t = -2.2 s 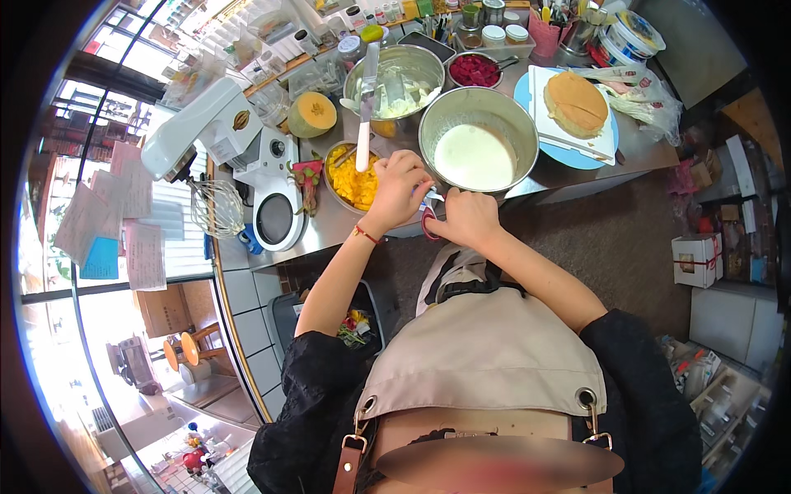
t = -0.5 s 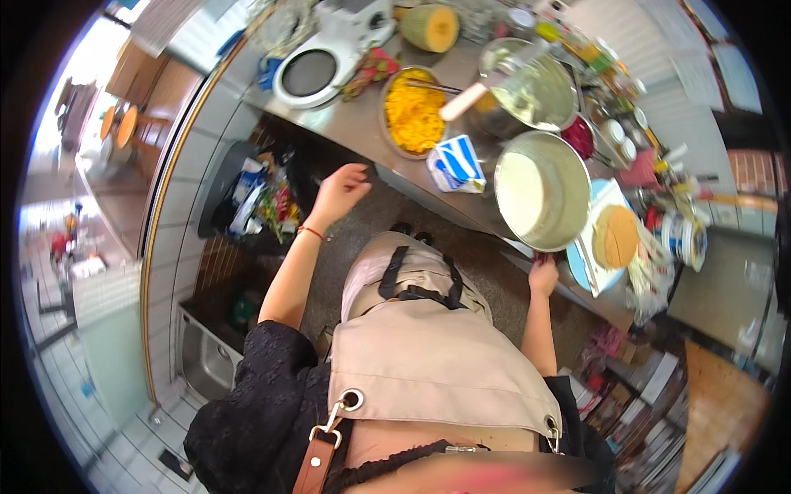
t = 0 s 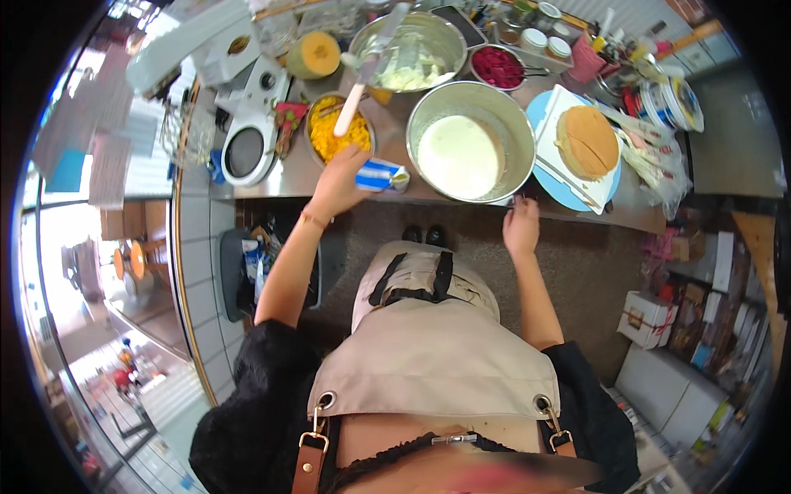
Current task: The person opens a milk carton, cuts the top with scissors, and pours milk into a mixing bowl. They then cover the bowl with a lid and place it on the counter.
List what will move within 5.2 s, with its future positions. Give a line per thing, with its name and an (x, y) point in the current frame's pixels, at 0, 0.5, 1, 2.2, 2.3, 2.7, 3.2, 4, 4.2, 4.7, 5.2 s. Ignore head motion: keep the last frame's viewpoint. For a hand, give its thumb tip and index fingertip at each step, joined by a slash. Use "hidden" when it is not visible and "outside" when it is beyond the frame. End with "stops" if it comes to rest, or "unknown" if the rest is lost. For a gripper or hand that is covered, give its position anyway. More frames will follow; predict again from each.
blue and white milk carton: (381, 177) (376, 195) (387, 191) (376, 206) (374, 204) (379, 199) (383, 197) (408, 187) (410, 204) (518, 253) (574, 267)
left hand: (377, 187)/(376, 159) (405, 185)/(396, 134) (431, 168)/(427, 134) (409, 176)/(407, 146) (409, 176)/(407, 145) (413, 175)/(412, 144) (413, 171)/(410, 140) (413, 197)/(394, 152) (429, 221)/(390, 193) (516, 300)/(510, 278) (513, 219)/(498, 195)
right hand: (511, 212)/(516, 202) (371, 226)/(368, 193) (391, 212)/(374, 192) (381, 220)/(365, 204) (381, 219)/(365, 202) (389, 215)/(371, 198) (391, 212)/(378, 196) (398, 256)/(433, 203) (395, 280)/(429, 204) (517, 284)/(533, 247) (573, 285)/(585, 270)

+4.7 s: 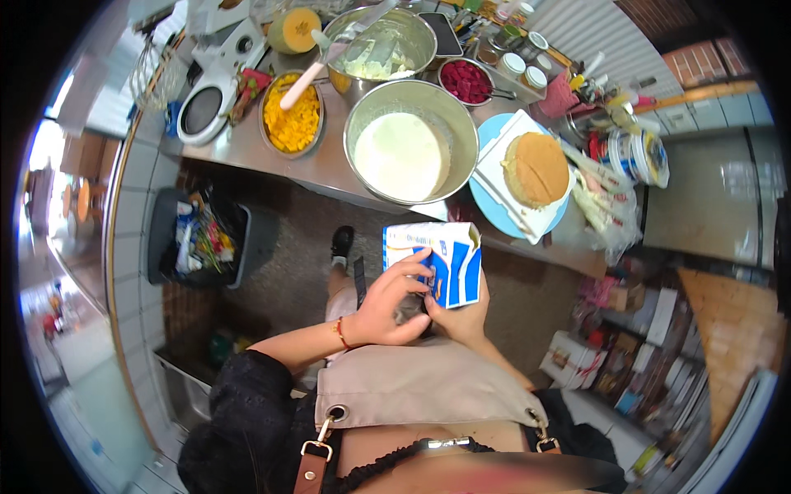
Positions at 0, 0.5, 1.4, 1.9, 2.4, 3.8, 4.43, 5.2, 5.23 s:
blue and white milk carton: (435, 263) (500, 292) (384, 210) hidden hidden hidden hidden hidden hidden
grey fridge door: (358, 201) (377, 208) (297, 247) (304, 244) (327, 237) (325, 197) stops
white plastic tub: hidden hidden (345, 432) (345, 432) (345, 432) hidden hidden (352, 409) (354, 404)
left hand: (424, 312)/(420, 286) (444, 234)/(434, 208) (297, 335)/(299, 332) (288, 339)/(291, 337) (352, 322)/(351, 320) (352, 409)/(357, 402) (362, 418)/(358, 416) (377, 414)/(373, 403) (378, 416)/(374, 405)
right hand: (428, 296)/(453, 260) (496, 311)/(511, 297) (389, 216)/(395, 201) (344, 154)/(357, 146) (402, 245)/(406, 228) (387, 314)/(386, 307) (371, 328)/(372, 323) (317, 398)/(313, 393) (314, 403)/(311, 399)

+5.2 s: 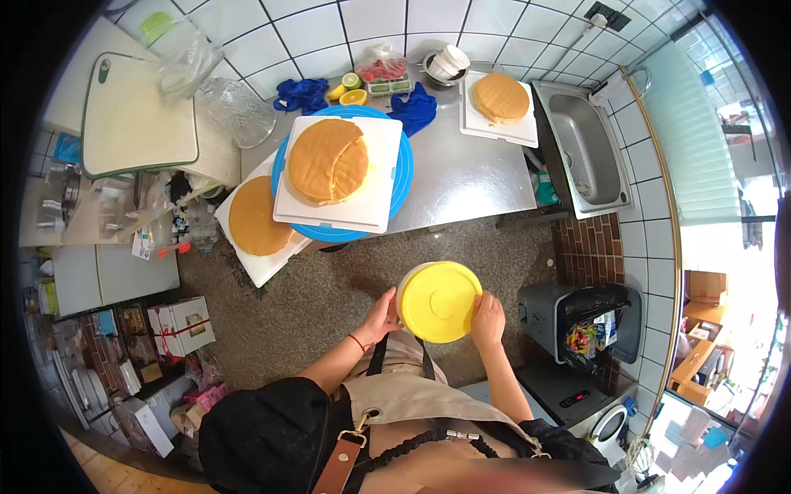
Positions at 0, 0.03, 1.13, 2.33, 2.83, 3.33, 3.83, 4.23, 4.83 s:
white plastic tub: (433, 300) (430, 298) (493, 397) (487, 453) (488, 471) (481, 477) (481, 475) (487, 470) (494, 463)
round yellow lid: (440, 301) (442, 296) (433, 181) stops
small white scoop: hidden hidden (484, 383) (495, 441) outside outside (485, 461) (492, 479) outside
left hand: (395, 293)/(403, 297) (392, 290)/(401, 295) (487, 385)/(489, 378) (493, 450)/(495, 443) (493, 464)/(494, 457) (485, 467)/(486, 460) (486, 468)/(489, 463) (494, 464)/(496, 459) (496, 452)/(498, 447)
right hand: (478, 296)/(482, 297) (480, 290)/(484, 291) (478, 382)/(483, 384) (488, 449)/(486, 442) outside outside (476, 451)/(475, 456) (486, 490)/(487, 483) outside

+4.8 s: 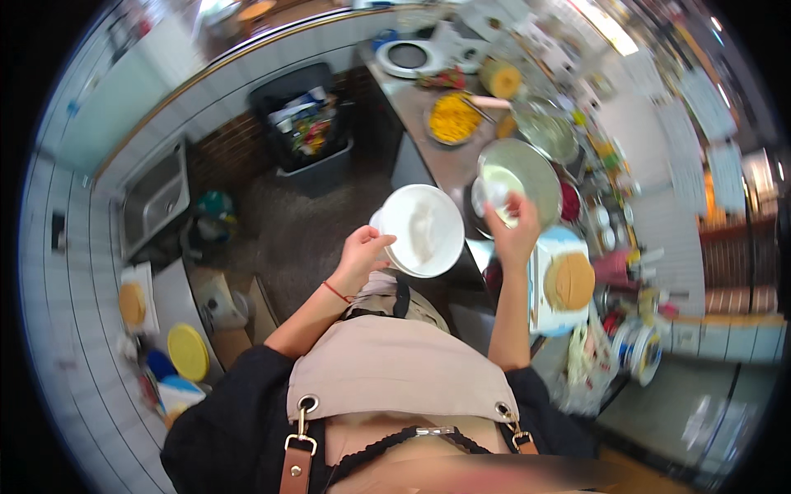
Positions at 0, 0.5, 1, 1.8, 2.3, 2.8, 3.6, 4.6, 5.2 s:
steel mixing bowl of milk: (515, 185) (515, 185) (515, 185) (515, 185) (515, 185) (515, 185) (515, 185) (496, 200) (363, 96)
white plastic tub: (419, 230) (300, 285) (266, 366) (264, 329) (262, 338) (264, 337) hidden hidden hidden
round yellow lid: (188, 352) (188, 352) (188, 344) (252, 336) (249, 345) (251, 343) hidden hidden hidden
left hand: (392, 238)/(383, 240) (298, 301)/(295, 310) (283, 386)/(284, 388) (266, 352)/(269, 361) (258, 362)/(265, 363) (262, 362)/(267, 362) (285, 316)/(287, 317) (454, 193)/(454, 192) (321, 113)/(316, 118)
right hand: (487, 207)/(509, 197) (270, 244)/(264, 231) (203, 327)/(199, 311) (262, 296)/(269, 289) (258, 307)/(271, 306) (261, 309)/(272, 308) (347, 304)/(352, 301) (480, 251)/(520, 229) (370, 147)/(401, 116)

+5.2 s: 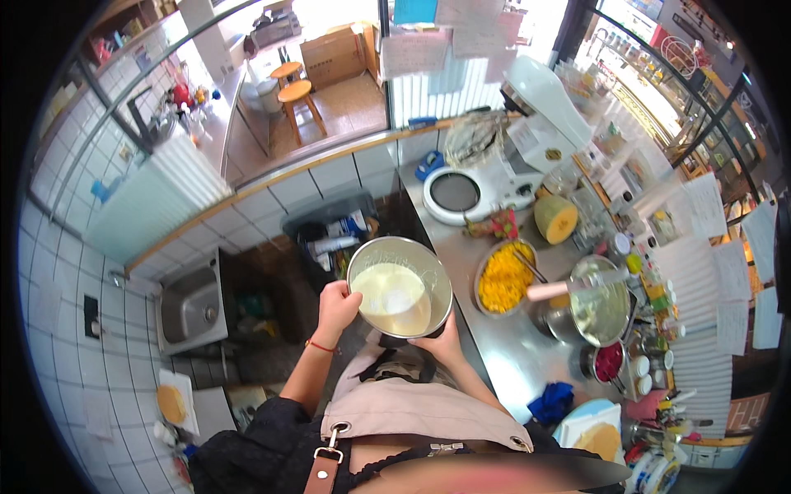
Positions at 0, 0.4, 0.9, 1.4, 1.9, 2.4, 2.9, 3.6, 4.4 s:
steel mixing bowl of milk: (399, 288) (412, 190) (466, 160) (458, 160) (463, 168) stops
white stand mixer head with whisk: (546, 109) (546, 109) (546, 109) (546, 109) (546, 109) (546, 109) (545, 117) (542, 120) (501, 134)
left hand: (355, 295)/(350, 298) (381, 185)/(369, 186) (425, 158)/(421, 160) (414, 163)/(418, 162) (398, 173)/(403, 184) (399, 177)/(402, 186) (540, 84)/(546, 62) (538, 102)/(542, 74) (472, 144)/(469, 108)
right hand: (409, 340)/(442, 293) (411, 240)/(439, 218) (456, 199)/(504, 180) (449, 196)/(497, 179) (504, 210)/(505, 209) (517, 193)/(509, 194) (511, 192)/(498, 201) (506, 188)/(500, 204) (522, 196)/(530, 197)

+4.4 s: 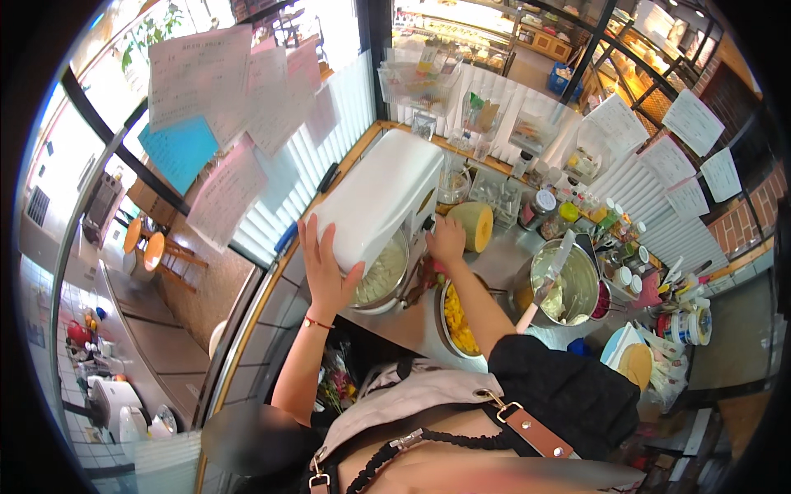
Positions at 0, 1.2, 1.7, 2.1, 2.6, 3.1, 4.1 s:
left hand: (364, 260)/(332, 225) (343, 389)/(345, 389) (357, 413)/(356, 416) (356, 405)/(356, 406) (366, 404)/(371, 406) (367, 398)/(361, 398) (533, 393)/(533, 386)
right hand: (430, 231)/(437, 224) (432, 227)/(443, 218) (436, 228)/(440, 215) (436, 224)/(440, 213) (446, 244)/(451, 235) (415, 353)/(414, 346) (566, 408)/(569, 406)

